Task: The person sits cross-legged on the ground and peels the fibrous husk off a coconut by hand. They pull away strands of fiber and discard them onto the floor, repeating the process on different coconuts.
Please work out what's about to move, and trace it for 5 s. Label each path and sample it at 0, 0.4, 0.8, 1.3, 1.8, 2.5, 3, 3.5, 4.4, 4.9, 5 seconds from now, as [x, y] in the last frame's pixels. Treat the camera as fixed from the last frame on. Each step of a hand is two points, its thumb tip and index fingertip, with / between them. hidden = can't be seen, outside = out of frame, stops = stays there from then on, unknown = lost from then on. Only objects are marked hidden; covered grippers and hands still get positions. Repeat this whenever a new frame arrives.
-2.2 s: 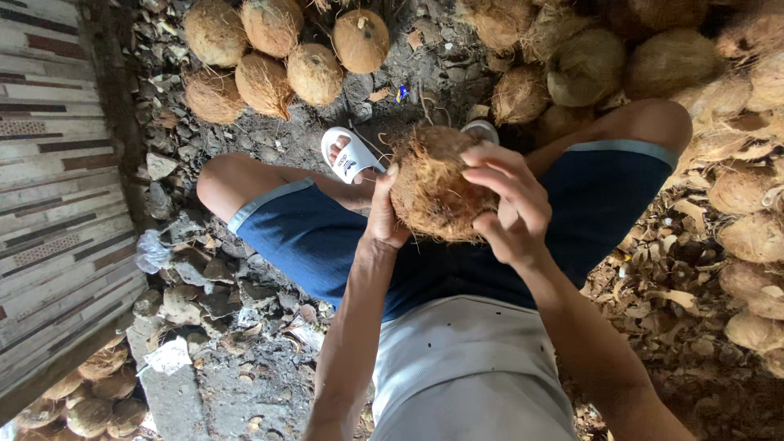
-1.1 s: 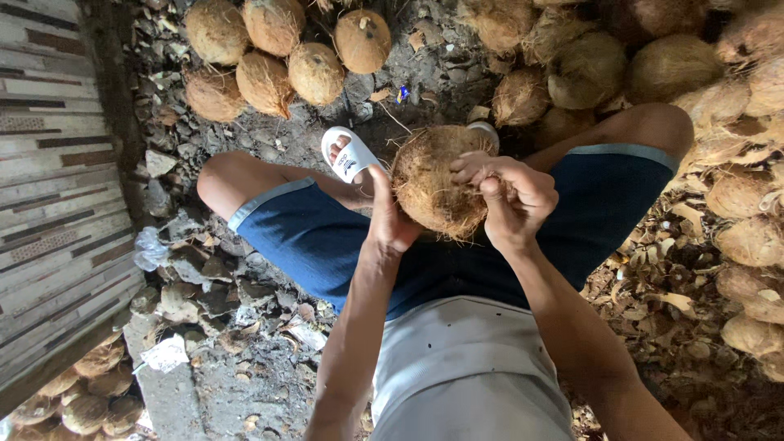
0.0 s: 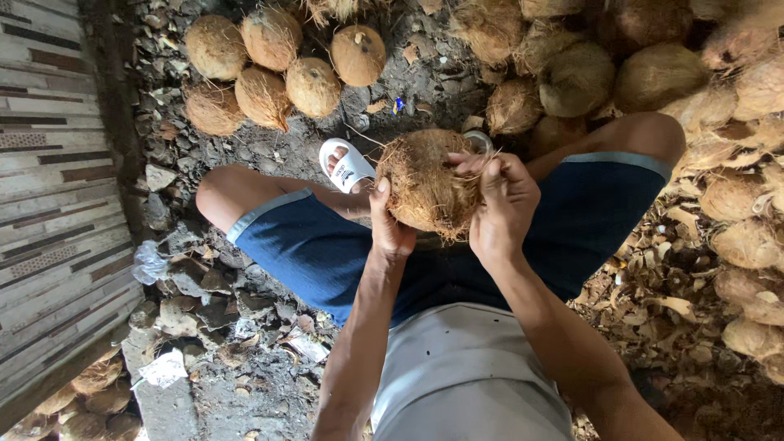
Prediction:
brown fibrous coconut: [429, 181] [418, 180] [425, 190] [417, 182] [427, 186] [422, 187] [428, 191] [433, 198] [436, 202] [446, 187] [444, 182]
left hand: [381, 178]/[400, 164] [368, 177]/[388, 163] [370, 186]/[398, 169] [365, 178]/[388, 163] [378, 181]/[398, 168] [370, 182]/[394, 168] [371, 183]/[399, 165] [394, 177]/[395, 161] [403, 183]/[408, 149] [396, 172]/[425, 158] [386, 172]/[440, 166]
right hand: [493, 167]/[473, 177] [437, 210]/[436, 183] [486, 177]/[462, 190] [455, 216]/[442, 184] [486, 179]/[464, 192] [502, 171]/[473, 204] [533, 171]/[501, 207] [509, 197]/[471, 226] [515, 196]/[479, 232] [540, 186]/[508, 223] [529, 188]/[493, 223]

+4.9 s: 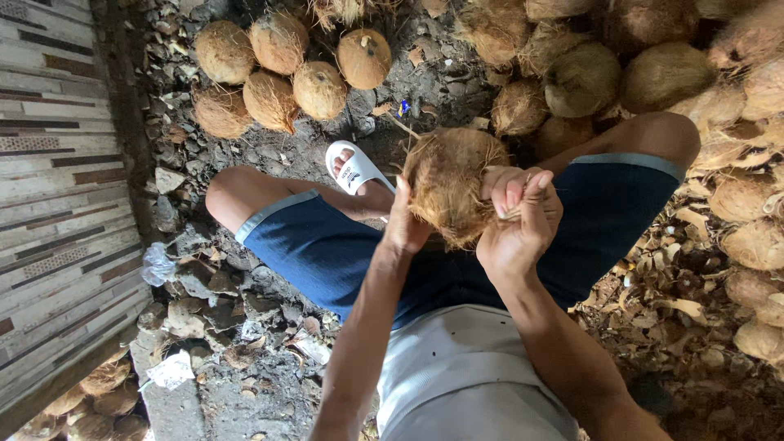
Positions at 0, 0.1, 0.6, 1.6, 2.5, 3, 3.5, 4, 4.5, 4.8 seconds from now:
brown fibrous coconut: [453, 184] [452, 179] [455, 187] [451, 201] [442, 191] [441, 185] [444, 201] [451, 202] [452, 200] [452, 207]
tuft of coconut husk fibers: hidden hidden hidden hidden [480, 169] [499, 156] [504, 171] [510, 190] [518, 212] [512, 209]
left hand: [404, 170]/[432, 157] [393, 170]/[446, 165] [420, 171]/[447, 168] [415, 168]/[436, 162] [403, 174]/[429, 166] [400, 175]/[411, 161] [412, 180]/[421, 159] [426, 170]/[436, 148] [415, 180]/[424, 151] [418, 187]/[424, 160]
right hand: [548, 181]/[516, 218] [537, 183]/[501, 219] [531, 181]/[499, 222] [508, 188]/[501, 233] [468, 175]/[466, 190] [490, 167]/[500, 201] [493, 204]/[465, 220] [547, 180]/[516, 215] [548, 203]/[496, 235] [529, 207]/[504, 245]

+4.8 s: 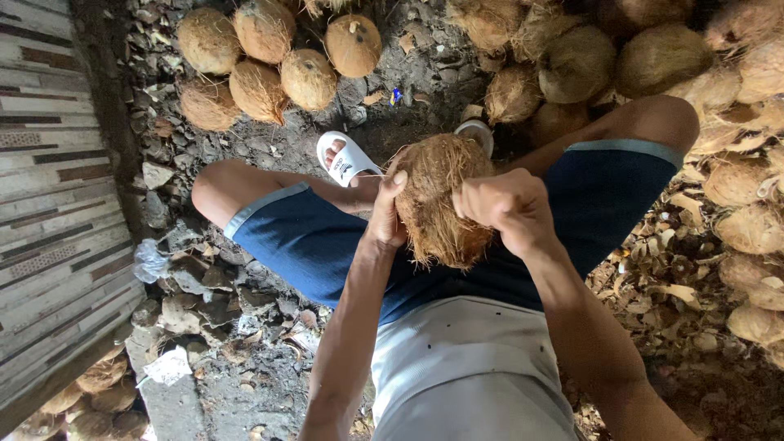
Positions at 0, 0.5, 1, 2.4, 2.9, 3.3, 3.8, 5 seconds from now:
brown fibrous coconut: [445, 200] [447, 199] [442, 190] [441, 187] [443, 182] [447, 195] [438, 192] [436, 188]
tuft of coconut husk fibers: [504, 201] [495, 196] [486, 191] [483, 173] [505, 190] hidden hidden [494, 175]
left hand: [411, 179]/[417, 152] [415, 172]/[432, 163] [404, 160]/[425, 160] [393, 168]/[416, 161] [401, 169]/[402, 130] [409, 180]/[421, 142] [405, 165]/[417, 151] [384, 172]/[384, 152]
right hand: [522, 199]/[497, 238] [538, 156]/[538, 207] [459, 214]/[458, 181] [486, 180]/[487, 199] [492, 209]/[471, 173] [520, 170]/[494, 210] [540, 150]/[509, 198] [485, 208]/[488, 147]

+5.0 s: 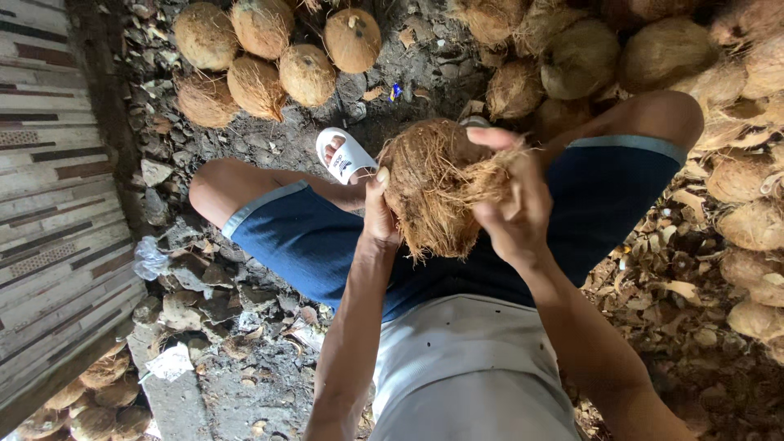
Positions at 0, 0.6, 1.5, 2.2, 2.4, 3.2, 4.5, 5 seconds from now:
brown fibrous coconut: [435, 186] [446, 187] [449, 187] [453, 196] [450, 193] [446, 190] [439, 192] [447, 190]
tuft of coconut husk fibers: [492, 175] [513, 175] [507, 183] [539, 175] [499, 182] [500, 165] [495, 191] [515, 119]
left hand: [382, 171]/[383, 149] [397, 176]/[406, 149] [412, 166]/[421, 148] [419, 166]/[430, 156] [411, 169]/[431, 160] [404, 171]/[423, 166] [399, 169]/[416, 155] [396, 174]/[415, 163]
right hand: [484, 210]/[487, 146] [487, 190]/[494, 209] [468, 201]/[466, 184] [519, 179]/[510, 218] [501, 199]/[472, 202] [504, 180]/[499, 147] [457, 185]/[456, 197] [537, 114]/[524, 177]

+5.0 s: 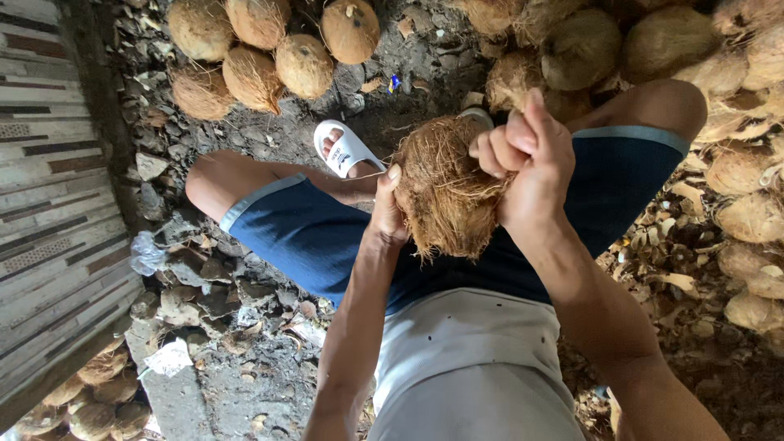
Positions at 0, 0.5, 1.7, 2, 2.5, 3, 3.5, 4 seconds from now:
brown fibrous coconut: [448, 185] [444, 191] [445, 197] [431, 198] [427, 176] [434, 182] [437, 176] [431, 181]
tuft of coconut husk fibers: [521, 110] [517, 108] [582, 64] [575, 1] hidden hidden hidden hidden
left hand: [397, 168]/[416, 157] [401, 164]/[426, 149] [399, 183]/[433, 166] [383, 181]/[434, 162] [378, 152]/[410, 145] [390, 159]/[422, 156] [392, 153]/[421, 149] [383, 154]/[416, 150]
right hand: [543, 105]/[529, 169] [541, 114]/[513, 165] [601, 98]/[595, 98] [583, 37]/[563, 28] [450, 175]/[432, 155] [490, 153]/[459, 182] [523, 148]/[492, 185] [496, 178]/[461, 196]

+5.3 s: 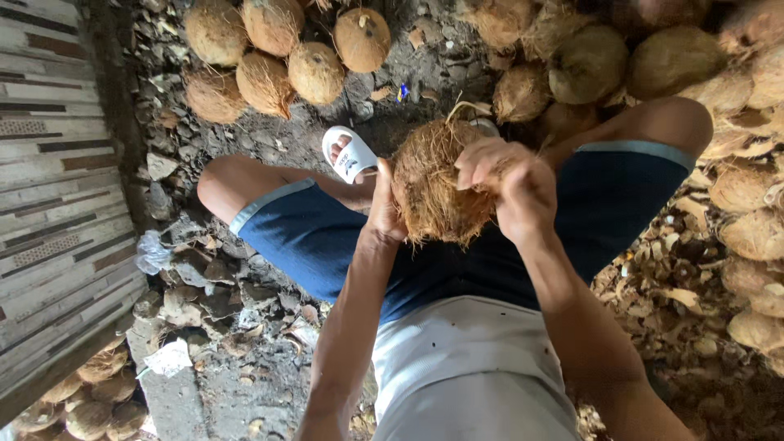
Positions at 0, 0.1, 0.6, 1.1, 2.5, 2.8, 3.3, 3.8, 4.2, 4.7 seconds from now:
brown fibrous coconut: [442, 181] [444, 183] [455, 176] [453, 179] [444, 178] [446, 184] [441, 182] [426, 183] [433, 186] [432, 193]
tuft of coconut husk fibers: hidden hidden [555, 135] [521, 153] [510, 170] [524, 153] [538, 156] [468, 176] [466, 162] [479, 163]
left hand: [386, 159]/[429, 160] [396, 159]/[430, 159] [410, 156]/[441, 152] [401, 162]/[434, 156] [405, 174]/[412, 142] [400, 190]/[417, 122] [394, 169]/[407, 142] [386, 173]/[420, 150] [387, 153]/[433, 153] [413, 166]/[453, 172]
right hand: [519, 170]/[479, 195] [512, 170]/[483, 198] [533, 154]/[534, 169] [542, 152]/[506, 155] [516, 163]/[486, 173] [530, 165]/[507, 190] [533, 168]/[516, 179] [460, 207]/[447, 179] [471, 172]/[483, 195] [469, 166]/[459, 193]

